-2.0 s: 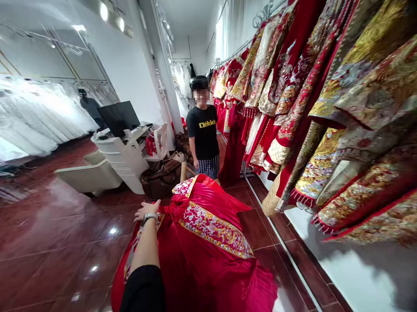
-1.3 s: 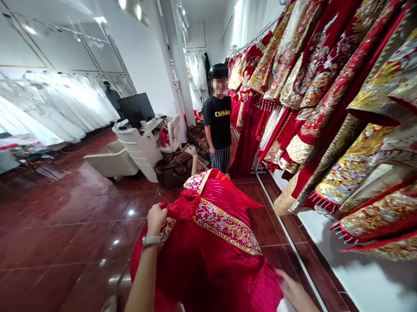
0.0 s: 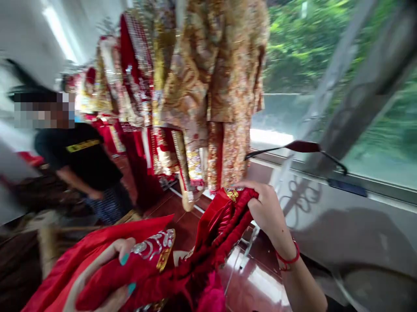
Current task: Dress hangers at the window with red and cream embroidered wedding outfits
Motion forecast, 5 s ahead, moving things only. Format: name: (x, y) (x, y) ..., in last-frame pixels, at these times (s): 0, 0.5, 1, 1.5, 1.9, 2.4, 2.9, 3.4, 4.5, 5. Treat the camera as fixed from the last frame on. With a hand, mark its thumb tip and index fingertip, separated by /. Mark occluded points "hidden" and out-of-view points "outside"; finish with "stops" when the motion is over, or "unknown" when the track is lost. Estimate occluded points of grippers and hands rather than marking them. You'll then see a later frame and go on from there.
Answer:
red pleated embroidered skirt: (182, 273) (342, 254) (400, 262) (357, 259) (300, 229) (287, 210) (274, 198) (281, 189) (301, 195) (296, 194)
right hand: (252, 204)/(231, 188) outside/(396, 210) outside outside/(386, 235) (368, 211)/(332, 197) (342, 191)/(329, 193) (321, 165)/(327, 143) (320, 160)/(311, 139) (325, 158)/(316, 137) (325, 158)/(316, 137)

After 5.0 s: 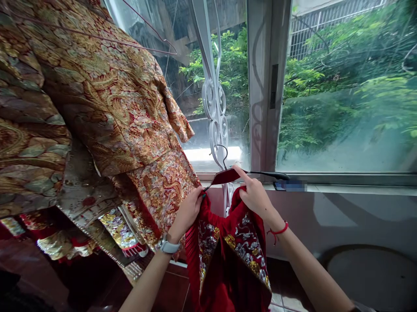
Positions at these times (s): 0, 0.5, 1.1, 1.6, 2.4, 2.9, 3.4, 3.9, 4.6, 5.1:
red pleated embroidered skirt: (228, 251) (239, 243) (246, 236) (242, 237) (238, 238) (232, 248) (225, 247) (225, 248) (226, 249) (226, 243)
left hand: (202, 195)/(207, 190) (199, 197)/(202, 190) (201, 197)/(203, 190) (199, 199)/(203, 191) (198, 200)/(202, 192) (194, 197)/(198, 191) (193, 196)/(193, 194) (190, 191)/(194, 188) (199, 190)/(203, 182) (199, 194)/(198, 182)
right hand: (245, 191)/(232, 167) (294, 185)/(285, 168) (296, 178)/(283, 165) (298, 173)/(281, 162) (277, 157)/(266, 155) (253, 183)/(244, 174) (251, 180)/(242, 171) (249, 181)/(238, 178) (242, 179)/(236, 178) (249, 180)/(244, 171)

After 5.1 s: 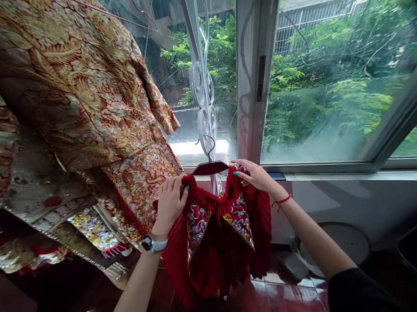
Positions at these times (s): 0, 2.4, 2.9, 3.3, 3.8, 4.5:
red pleated embroidered skirt: (215, 234) (224, 239) (224, 239) (220, 246) (214, 245) (223, 252)
left hand: (187, 188)/(185, 176) (220, 222)/(225, 226) (235, 226)/(232, 236) (235, 257)/(235, 244) (199, 237)/(218, 244) (211, 239)/(220, 217)
right hand: (236, 172)/(231, 163) (217, 229)/(223, 239) (236, 237)/(225, 230) (224, 232)/(216, 234) (223, 231)/(228, 234) (245, 224)/(233, 238)

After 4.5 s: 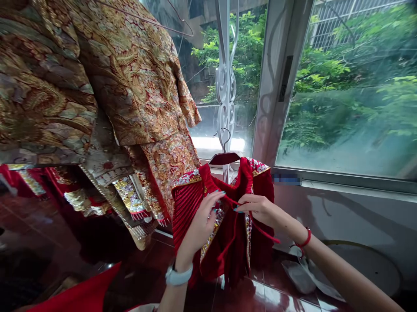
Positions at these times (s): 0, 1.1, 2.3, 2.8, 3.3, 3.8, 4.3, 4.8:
red pleated embroidered skirt: (225, 224) (225, 219) (225, 210) (227, 217) (226, 217) (225, 219) (226, 219) (228, 220)
left hand: (217, 212)/(226, 197) (166, 231)/(160, 231) (220, 198)/(212, 207) (220, 209)/(223, 205) (233, 195)/(237, 187) (227, 195)/(228, 198) (212, 201)/(213, 204) (223, 202)/(221, 208)
right hand: (247, 206)/(235, 215) (258, 201)/(253, 203) (245, 195)/(246, 203) (249, 200)/(244, 200) (230, 197)/(226, 199) (231, 192)/(228, 195) (249, 196)/(245, 202) (245, 189)/(242, 195)

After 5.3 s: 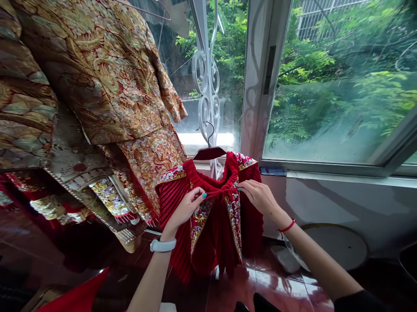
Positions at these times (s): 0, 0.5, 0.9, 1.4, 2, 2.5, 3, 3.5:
red pleated embroidered skirt: (212, 221) (209, 221) (208, 217) (211, 214) (218, 209) (218, 209) (215, 216) (213, 216)
left hand: (208, 195)/(204, 199) (205, 194)/(202, 198) (202, 195)/(200, 198) (196, 194)/(195, 195) (220, 161)/(222, 148) (225, 158)/(227, 152) (169, 169)/(172, 168) (172, 171)/(172, 165)
right hand: (240, 187)/(236, 190) (241, 185)/(241, 190) (233, 189)/(233, 191) (237, 180)/(236, 181) (240, 157)/(234, 157) (241, 157)/(236, 157) (238, 158)/(235, 159) (240, 161)/(236, 154)

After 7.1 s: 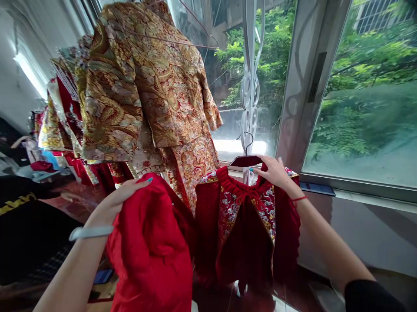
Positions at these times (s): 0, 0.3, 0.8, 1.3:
red pleated embroidered skirt: (246, 227) (242, 226) (252, 233) (266, 234)
red-lined embroidered jacket: (153, 247) (166, 233) (179, 228) (190, 240)
left hand: (155, 180)/(152, 186) (171, 162)/(170, 164) (203, 157)/(195, 159) (219, 174)/(220, 175)
right hand: (254, 166)/(257, 159) (255, 163)/(258, 169) (256, 164)/(259, 170) (258, 165)/(255, 170)

